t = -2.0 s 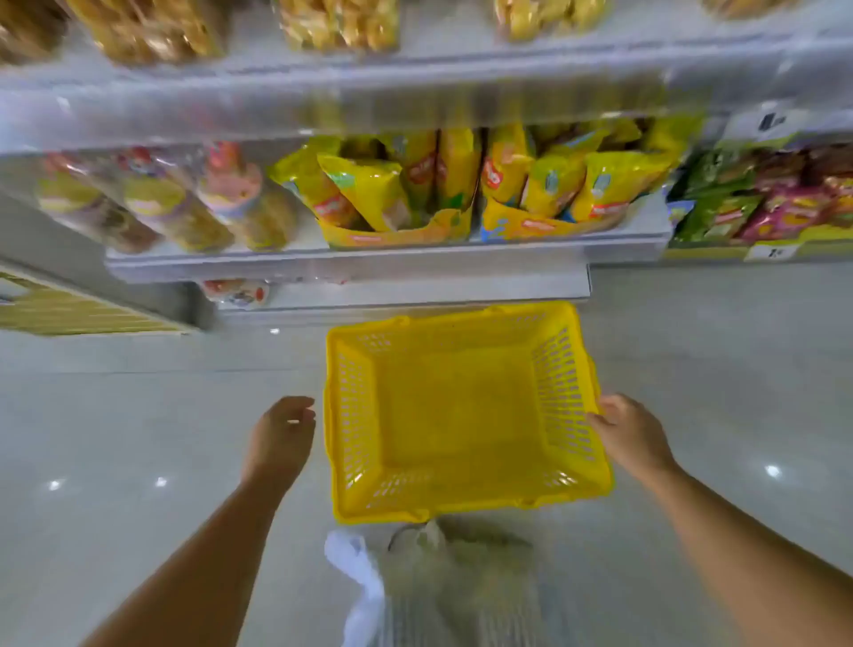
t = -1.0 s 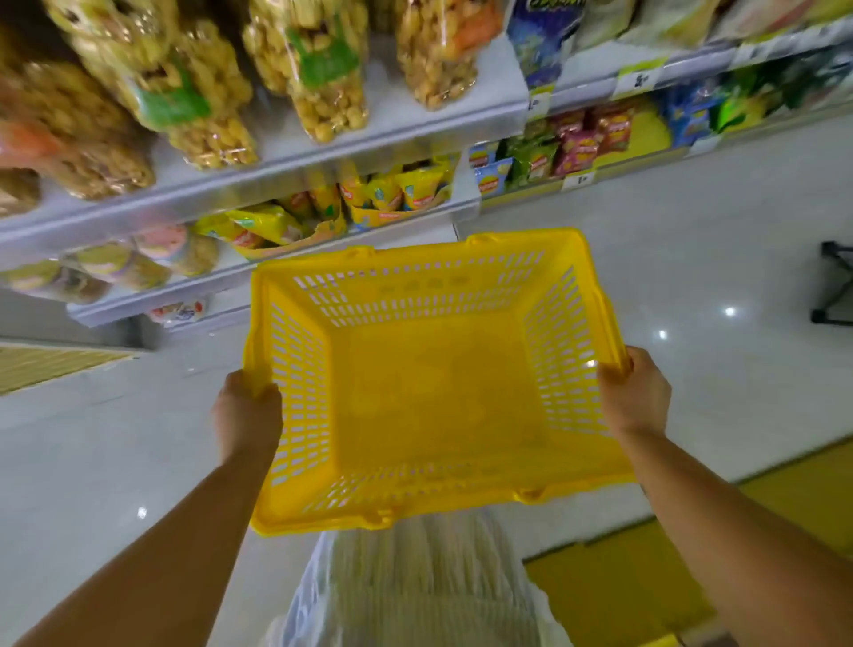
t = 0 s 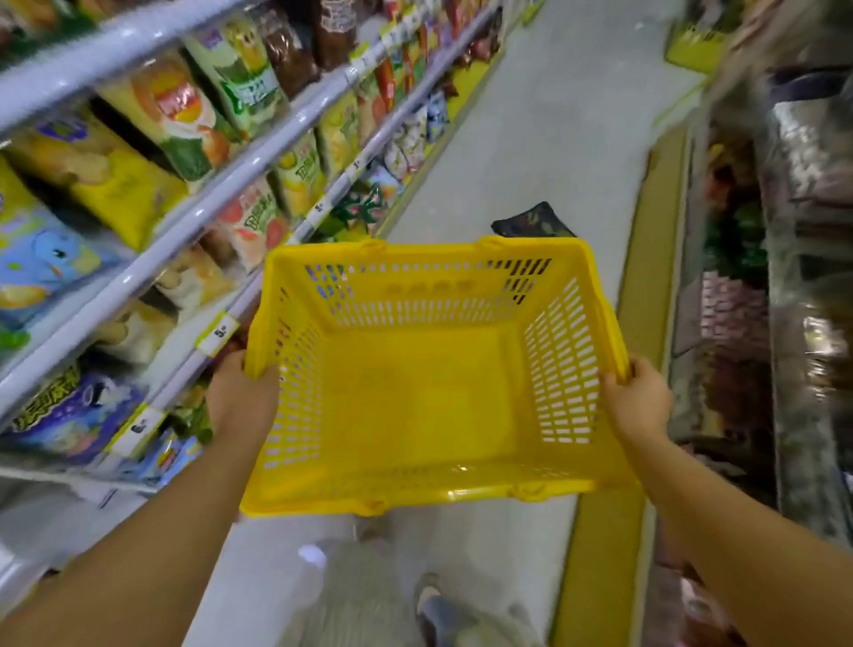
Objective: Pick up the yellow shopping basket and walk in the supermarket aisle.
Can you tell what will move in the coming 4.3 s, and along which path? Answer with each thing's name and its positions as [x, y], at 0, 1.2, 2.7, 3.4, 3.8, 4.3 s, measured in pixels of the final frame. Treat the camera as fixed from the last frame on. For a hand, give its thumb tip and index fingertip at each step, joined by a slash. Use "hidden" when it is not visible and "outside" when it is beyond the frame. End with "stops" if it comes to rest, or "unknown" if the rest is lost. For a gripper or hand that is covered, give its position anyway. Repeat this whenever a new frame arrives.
yellow plastic shopping basket: [431, 380] [648, 25] outside [616, 132] [612, 151] [622, 146]
left hand: [270, 363]/[261, 362] [529, 47]/[525, 48] [596, 9]/[587, 11] [566, 135]/[563, 132] [564, 152]/[561, 147] [593, 148]/[595, 140]
right hand: [608, 374]/[614, 371] [734, 118]/[740, 122] [716, 68]/[724, 72] [653, 181]/[660, 184] [650, 196]/[657, 196] [654, 187]/[666, 188]

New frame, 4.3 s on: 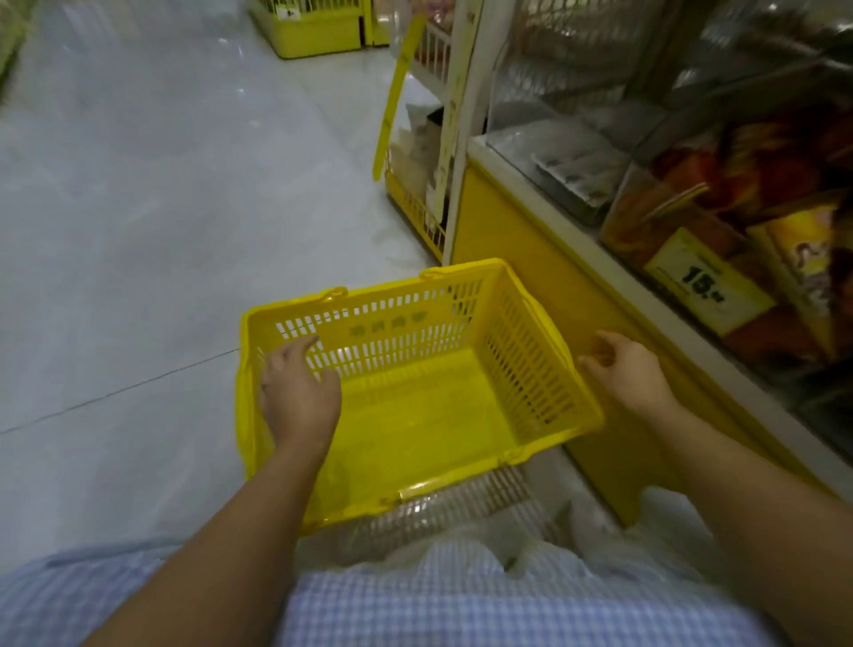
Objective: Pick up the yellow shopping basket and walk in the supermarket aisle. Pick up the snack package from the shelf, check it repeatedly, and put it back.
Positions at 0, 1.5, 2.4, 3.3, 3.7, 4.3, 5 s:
white and purple seaweed roll packet: hidden hidden hidden [656, 278] [636, 310] [635, 320] [683, 276]
right hand: [577, 361]/[593, 334] outside unknown

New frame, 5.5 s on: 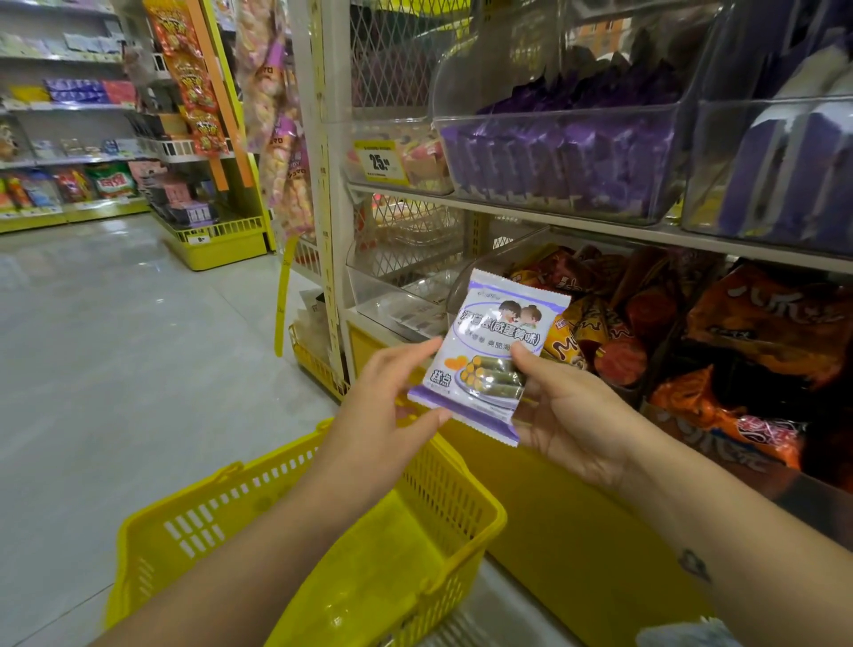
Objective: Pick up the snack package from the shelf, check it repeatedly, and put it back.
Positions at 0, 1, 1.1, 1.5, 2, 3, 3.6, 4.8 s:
white and purple seaweed roll packet: [490, 355] [454, 384] [453, 382] [436, 368] [455, 376] [469, 390] [445, 404] [559, 112]
left hand: [449, 407]/[451, 333] [459, 377]/[391, 293] [462, 397]/[423, 309] [398, 376]/[397, 335] [399, 358]/[412, 346] [478, 435]/[428, 342] [410, 391]/[428, 381] [525, 137]/[501, 87]
right hand: [506, 348]/[472, 360] [465, 386]/[460, 308] [456, 396]/[457, 310] [499, 403]/[489, 366] [531, 351]/[529, 365] [472, 388]/[454, 385] [447, 427]/[435, 400] [599, 180]/[635, 27]

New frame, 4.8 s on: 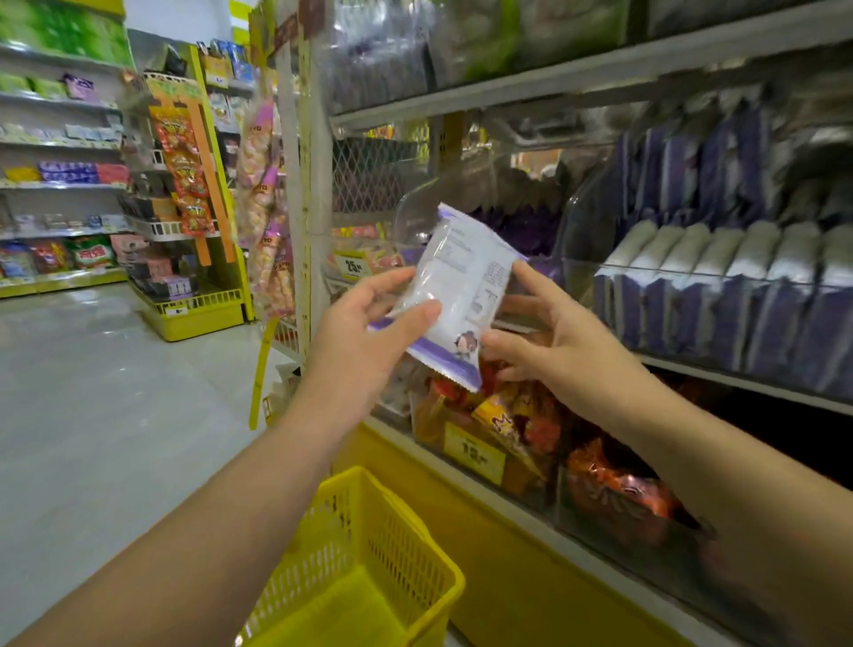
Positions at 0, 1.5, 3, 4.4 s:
white and purple seaweed roll packet: [453, 293] [584, 227] hidden [591, 287]
white and purple seaweed roll packet: hidden hidden [536, 220] [430, 503]
left hand: [435, 307]/[422, 272] [615, 201]/[588, 191] [502, 198]/[529, 215] [393, 443]/[414, 449]
right hand: [478, 333]/[486, 258] [608, 264]/[585, 280] [548, 206]/[564, 192] [449, 443]/[426, 455]

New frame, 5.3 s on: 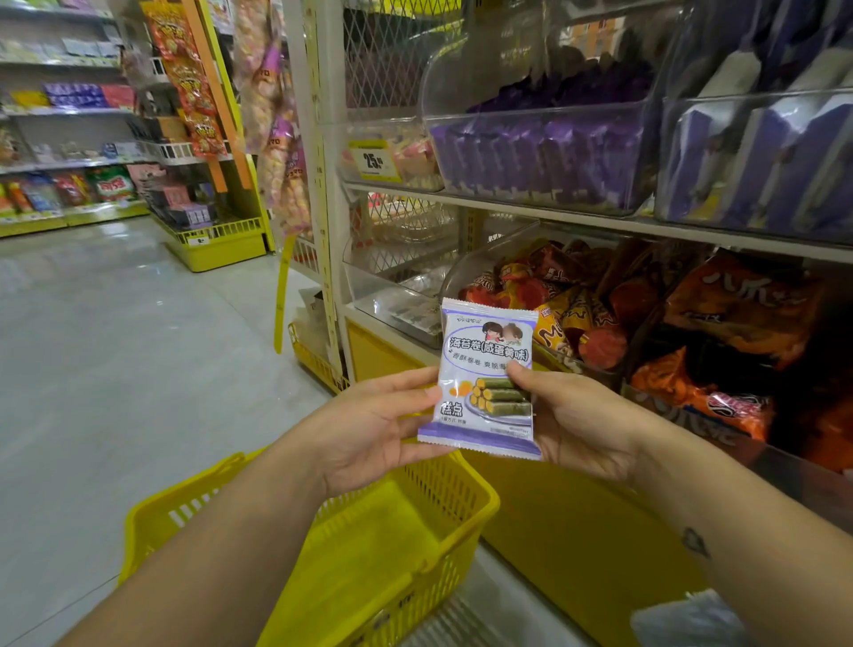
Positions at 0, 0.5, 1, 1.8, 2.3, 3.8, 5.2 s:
white and purple seaweed roll packet: [485, 379] [464, 352] [454, 378] [421, 366] [443, 384] [449, 374] [663, 35]
left hand: [445, 393]/[459, 372] [483, 379]/[469, 333] [439, 378]/[419, 327] [389, 356]/[393, 331] [389, 349]/[388, 339] [450, 407]/[415, 336] [654, 106]/[609, 4]
right hand: [501, 370]/[465, 385] [477, 361]/[449, 350] [474, 393]/[479, 347] [496, 373]/[494, 378] [509, 375]/[494, 387] [457, 394]/[435, 351] [674, 111]/[736, 14]

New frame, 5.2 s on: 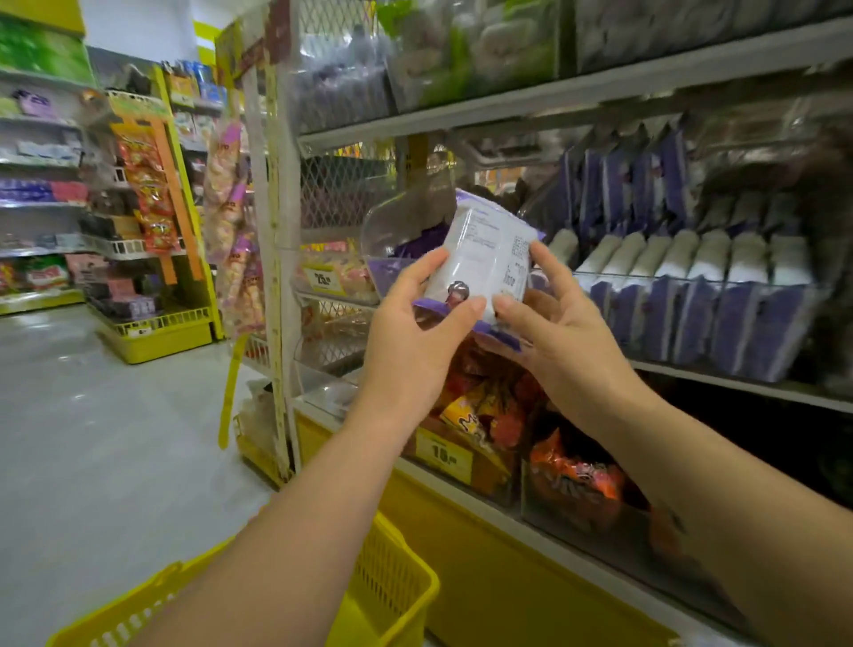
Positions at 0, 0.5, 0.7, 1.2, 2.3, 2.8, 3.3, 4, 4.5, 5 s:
white and purple seaweed roll packet: [480, 267] [555, 223] [569, 231] [585, 234] hidden hidden [562, 297] stops
white and purple seaweed roll packet: hidden hidden hidden hidden hidden [592, 256] [580, 190] [423, 393] [362, 485] [384, 491]
left hand: [481, 301]/[453, 247] [548, 213]/[538, 163] [566, 220]/[565, 185] [585, 243]/[572, 221] [593, 274]/[565, 283] [571, 251]/[569, 254] [538, 185]/[545, 205] [409, 385]/[412, 377] [346, 440]/[356, 435] [361, 448]/[373, 439]
right hand: [495, 300]/[529, 242] [599, 249]/[586, 252] [601, 263]/[583, 262] [593, 264]/[568, 264] [621, 265]/[601, 279] [617, 267]/[603, 283] [623, 245]/[607, 240] [403, 367]/[382, 364] [370, 456]/[345, 467] [403, 436]/[387, 439]

